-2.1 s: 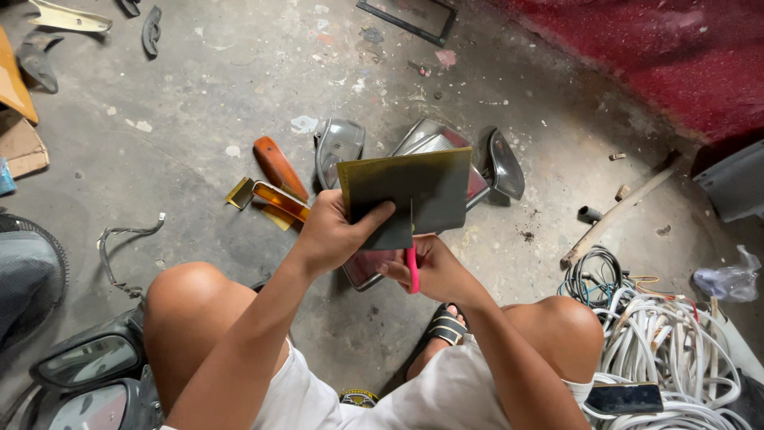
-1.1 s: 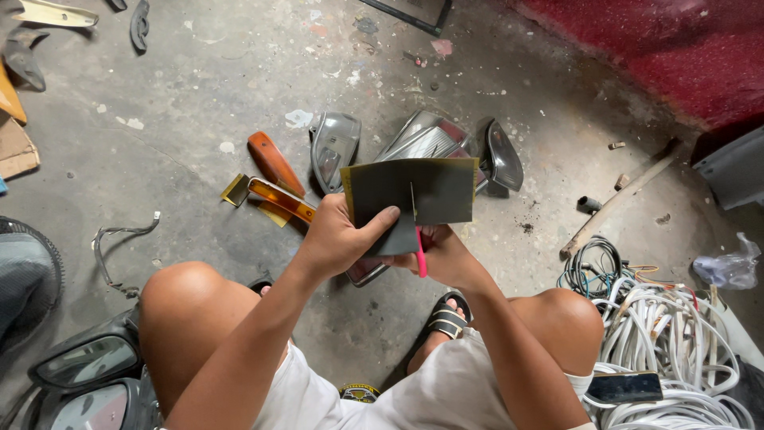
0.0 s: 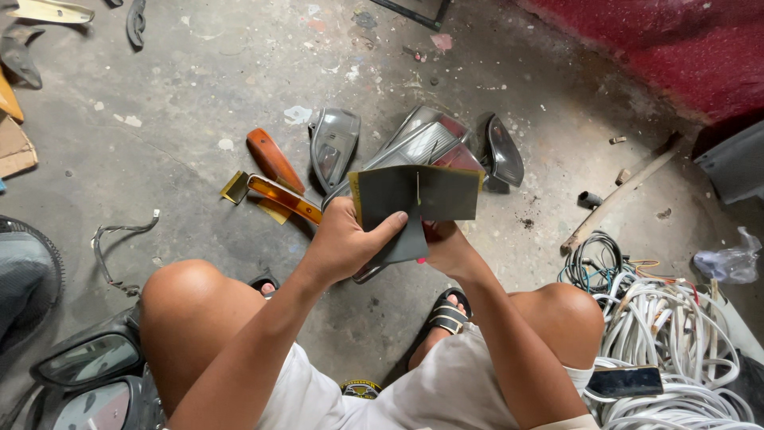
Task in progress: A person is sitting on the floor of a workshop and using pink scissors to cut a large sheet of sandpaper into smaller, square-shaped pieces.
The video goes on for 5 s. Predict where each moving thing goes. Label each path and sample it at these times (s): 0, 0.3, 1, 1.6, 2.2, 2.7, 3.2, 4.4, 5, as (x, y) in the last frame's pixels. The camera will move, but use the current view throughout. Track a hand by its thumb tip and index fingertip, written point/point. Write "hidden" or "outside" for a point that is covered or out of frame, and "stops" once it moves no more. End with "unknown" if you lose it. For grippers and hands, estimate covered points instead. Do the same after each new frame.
pink-handled scissors: (420, 229) (419, 246) (418, 224) (463, 210) (517, 195) (456, 219) (458, 219) (494, 218) (489, 232)
dark sandpaper sheet with yellow backing: (408, 203) (407, 204) (390, 223) (359, 186) (365, 190) (402, 223) (403, 220) (405, 193) (406, 221)
curled gray sandpaper piece: hidden hidden (443, 200) (451, 235) (459, 270) stops
left hand: (405, 215)/(401, 218) (401, 218)/(397, 218) (404, 228)/(397, 226) (365, 189)/(370, 206) (373, 211)/(355, 182) (407, 249)/(386, 175) (407, 249)/(400, 177) (400, 210)/(385, 212) (413, 235)/(383, 220)
right hand: (391, 243)/(402, 247) (390, 236)/(401, 243) (395, 231)/(403, 240) (488, 184)/(424, 196) (540, 174)/(480, 175) (421, 216)/(433, 207) (424, 216)/(432, 201) (448, 199)/(483, 187) (411, 252)/(440, 201)

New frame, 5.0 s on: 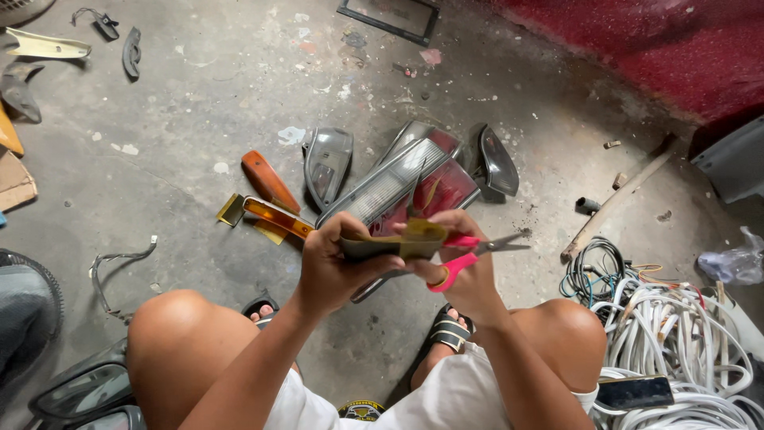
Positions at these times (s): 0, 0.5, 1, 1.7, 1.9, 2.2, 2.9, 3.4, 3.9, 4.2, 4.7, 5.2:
pink-handled scissors: (475, 251) (473, 246) (473, 238) (465, 236) (468, 233) (471, 234) (470, 236) (465, 234) (446, 243) (439, 246) (426, 252) (400, 278)
dark sandpaper sheet with yellow backing: (392, 244) (393, 250) (393, 250) (388, 246) (386, 242) (389, 246) (387, 247) (385, 245) (373, 220) (384, 232) (365, 216) (374, 225)
left hand: (399, 258)/(368, 244) (396, 253)/(382, 239) (390, 252)/(386, 244) (391, 247)/(383, 237) (396, 243)/(385, 230) (391, 253)/(383, 244) (393, 248)/(383, 239) (390, 245)/(382, 234) (371, 219)/(361, 214) (387, 233)/(377, 228) (367, 214)/(357, 210) (375, 219)/(367, 214)
right hand: (399, 274)/(425, 221) (413, 255)/(427, 237) (427, 247)/(441, 231) (422, 242)/(430, 223) (411, 242)/(431, 223) (414, 243)/(430, 229) (413, 244)/(426, 231) (411, 241)/(421, 228) (404, 254)/(409, 226) (389, 248)/(399, 228) (395, 280)/(400, 261) (383, 317)/(399, 311)

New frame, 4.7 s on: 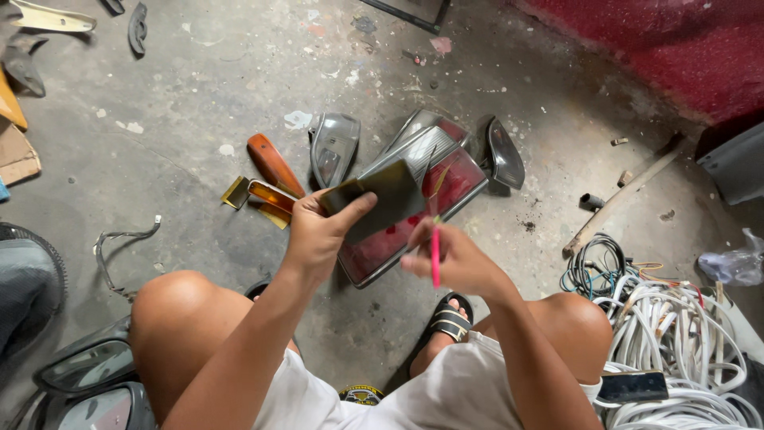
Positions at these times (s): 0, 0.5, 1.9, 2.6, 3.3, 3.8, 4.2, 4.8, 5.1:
pink-handled scissors: (434, 239) (408, 264) (409, 265) (409, 264) (407, 265) (410, 265) stops
dark sandpaper sheet with yellow backing: (376, 199) (385, 209) (394, 219) (392, 220) (395, 222) (390, 223) (395, 227) (393, 230) (393, 236)
left hand: (378, 198)/(369, 193) (386, 204)/(377, 199) (403, 217)/(394, 209) (401, 213)/(395, 214) (381, 201)/(384, 223) (380, 203)/(380, 226) (389, 208)/(387, 235) (392, 213)/(394, 233) (403, 219)/(402, 240)
right hand: (403, 266)/(408, 247) (389, 302)/(405, 297) (386, 297)/(403, 303) (385, 293)/(402, 301) (380, 302)/(396, 301) (382, 306)/(396, 304) (387, 303)/(400, 305) (378, 292)/(398, 297) (381, 288)/(401, 297)

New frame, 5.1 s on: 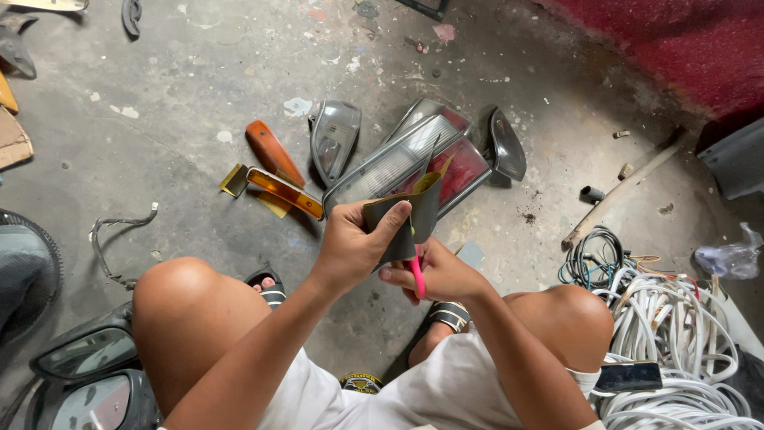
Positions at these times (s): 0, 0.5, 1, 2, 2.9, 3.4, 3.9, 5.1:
pink-handled scissors: (415, 259) (422, 257) (426, 259) (376, 330) (376, 330) (376, 330) (376, 330) (426, 231)
dark sandpaper sheet with yellow backing: (396, 225) (398, 236) (357, 223) (356, 234) (373, 230) (346, 317) stops
long dark sandpaper strip: (439, 165) (439, 165) (439, 165) (439, 165) (439, 165) (424, 202) (367, 220) (387, 190)
small folded dark sandpaper piece: hidden (440, 196) hidden hidden (397, 314) stops
left hand: (407, 207)/(405, 228) (417, 216)/(422, 233) (371, 194)/(376, 203) (361, 201)/(356, 214) (377, 191)/(364, 223) (376, 268)/(360, 228) (347, 224)/(350, 242) (403, 231)/(401, 201)
right hand: (382, 277)/(403, 286) (385, 280)/(401, 281) (405, 290)/(411, 238) (351, 291)/(364, 296) (437, 201)/(456, 171) (425, 235)/(443, 203) (372, 327)/(377, 327) (427, 231)/(421, 225)

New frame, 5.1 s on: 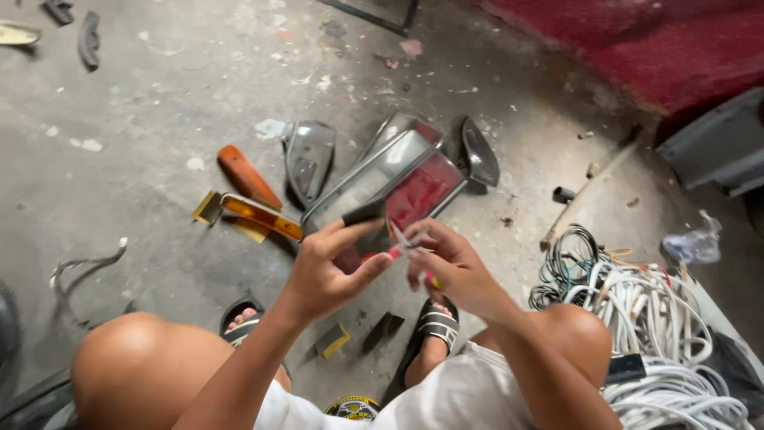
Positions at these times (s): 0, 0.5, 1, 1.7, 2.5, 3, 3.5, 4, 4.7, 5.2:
pink-handled scissors: (408, 252) (386, 209) (358, 208) (387, 186) (443, 181) (443, 183) (436, 193) (405, 219) (405, 211) (431, 199)
long dark sandpaper strip: (368, 219) (390, 197) (361, 195) (348, 173) (362, 197) (360, 201) (362, 204) (348, 215) (361, 220) (368, 233)
left hand: (386, 255)/(381, 225) (375, 216)/(377, 203) (351, 215)/(348, 201) (345, 185)/(345, 169) (350, 214)/(339, 181) (343, 218)/(334, 185) (341, 210)/(336, 175) (310, 189)/(321, 190) (377, 206)/(371, 196) (361, 250)/(376, 204)
right hand: (409, 252)/(403, 247) (336, 366)/(340, 385) (422, 273)/(447, 286) (384, 209)/(388, 178) (403, 192)/(416, 180) (400, 201)/(415, 190) (397, 209)/(409, 196) (378, 233)/(387, 220) (370, 230)/(387, 217) (392, 218)/(403, 204)

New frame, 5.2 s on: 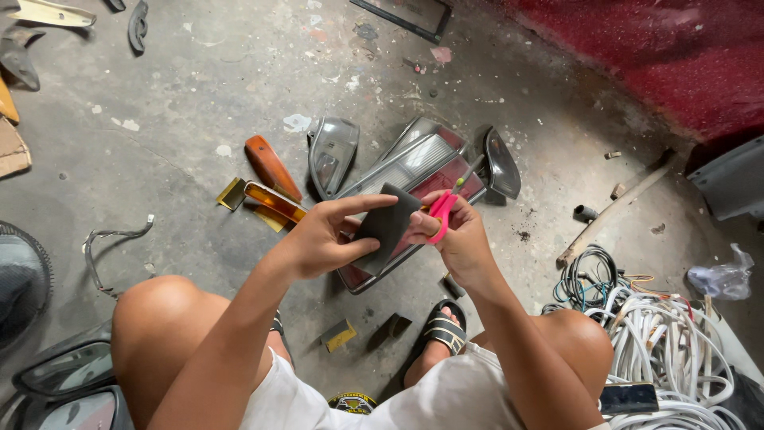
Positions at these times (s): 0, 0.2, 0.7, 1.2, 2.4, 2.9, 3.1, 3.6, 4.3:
pink-handled scissors: (451, 199) (454, 198) (459, 211) (469, 194) (470, 194) (461, 206) (462, 206) (472, 198) (469, 200)
long dark sandpaper strip: (386, 228) (388, 234) (385, 235) (423, 198) (406, 214) (399, 213) (399, 212) (391, 210) (390, 211)
left hand: (377, 243)/(396, 199) (381, 243)/(395, 192) (384, 238)/(391, 198) (386, 245)/(406, 186) (378, 208)/(397, 195) (397, 215)/(396, 193) (399, 213)/(392, 185) (388, 210)/(364, 171) (389, 209)/(370, 184)
right hand: (410, 215)/(423, 202) (413, 214)/(426, 202) (404, 235)/(429, 195) (429, 198)/(442, 193) (419, 214)/(440, 183) (416, 211)/(438, 192) (416, 209)/(438, 191) (422, 204)/(443, 188) (424, 212)/(439, 193)

